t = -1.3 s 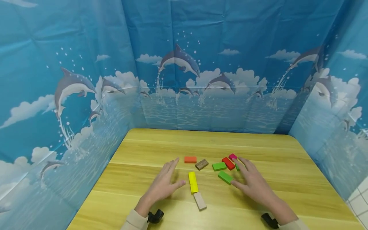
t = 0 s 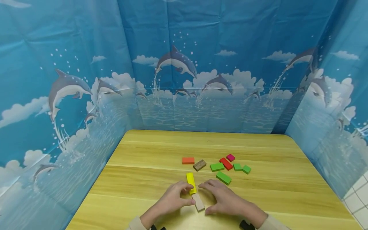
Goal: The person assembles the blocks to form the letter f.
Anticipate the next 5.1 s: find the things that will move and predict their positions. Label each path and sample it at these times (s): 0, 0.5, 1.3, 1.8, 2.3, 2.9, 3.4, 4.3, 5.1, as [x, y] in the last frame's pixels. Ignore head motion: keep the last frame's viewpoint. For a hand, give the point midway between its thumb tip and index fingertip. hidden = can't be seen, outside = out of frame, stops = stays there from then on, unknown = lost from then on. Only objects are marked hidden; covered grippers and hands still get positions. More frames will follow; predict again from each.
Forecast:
left hand: [200, 194] [199, 196] [202, 197] [207, 196] [208, 199] [208, 201] [208, 201] [205, 192] [199, 179]
right hand: [206, 198] [204, 202] [206, 203] stops

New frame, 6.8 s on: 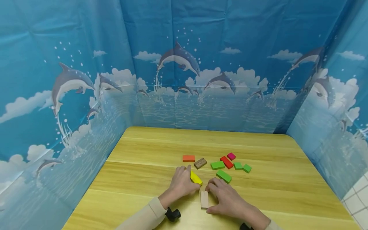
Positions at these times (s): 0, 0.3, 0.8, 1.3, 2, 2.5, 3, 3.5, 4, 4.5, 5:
pale wooden block: [205, 199] [205, 199] [205, 199] [205, 199] [204, 199] [205, 200] [203, 212] stops
long yellow block: [195, 178] [197, 177] [200, 179] [201, 181] [203, 181] [204, 181] [203, 182] [202, 189] stops
left hand: [200, 175] [202, 176] [206, 177] [209, 179] [210, 180] [211, 180] [209, 176] [202, 163] [206, 163] [206, 165] [205, 168]
right hand: [211, 202] [211, 202] [211, 201] [212, 202] [212, 202] [213, 202] [212, 194] [212, 193] [210, 194] [209, 196] [208, 199]

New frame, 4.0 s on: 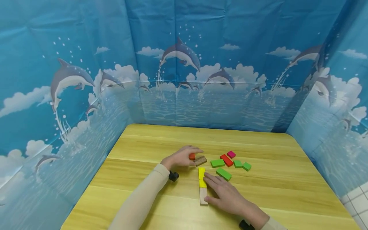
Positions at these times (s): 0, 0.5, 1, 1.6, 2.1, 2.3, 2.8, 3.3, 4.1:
left hand: [206, 158] [205, 160] [205, 163] [207, 163] [206, 161] [207, 163] stops

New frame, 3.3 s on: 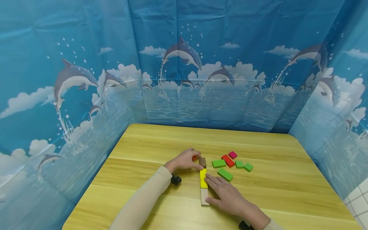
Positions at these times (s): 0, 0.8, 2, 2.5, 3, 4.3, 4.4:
orange block: [194, 158] [194, 158] [194, 158] [191, 152] stops
left hand: [208, 162] [208, 161] [197, 152] stops

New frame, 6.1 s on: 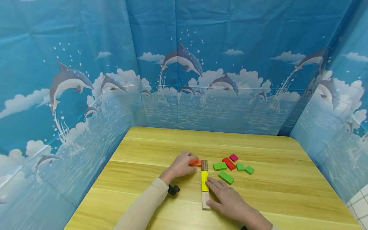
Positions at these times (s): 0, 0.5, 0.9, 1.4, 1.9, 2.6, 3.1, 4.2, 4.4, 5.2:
long green block: [226, 178] [226, 178] [226, 178] [226, 178] [225, 177] [225, 178] [224, 178] [215, 174] [215, 173] [214, 165]
long green block: [220, 166] [220, 166] [220, 166] [220, 166] [220, 166] [220, 166] [220, 166] [220, 166] [216, 165] [214, 159]
left hand: [204, 164] [207, 173] [211, 178] stops

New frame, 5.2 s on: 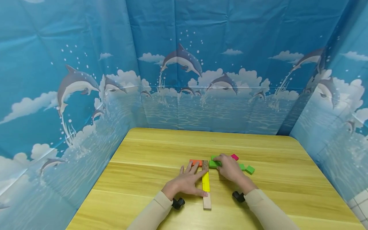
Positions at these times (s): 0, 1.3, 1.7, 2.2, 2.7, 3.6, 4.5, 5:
long green block: [215, 158] [216, 157] [216, 157] [216, 157] [216, 158] [217, 157] [216, 152] [216, 149]
right hand: [220, 164] [220, 164] [223, 159] [223, 155] [224, 156] [224, 157] [223, 149] [222, 145]

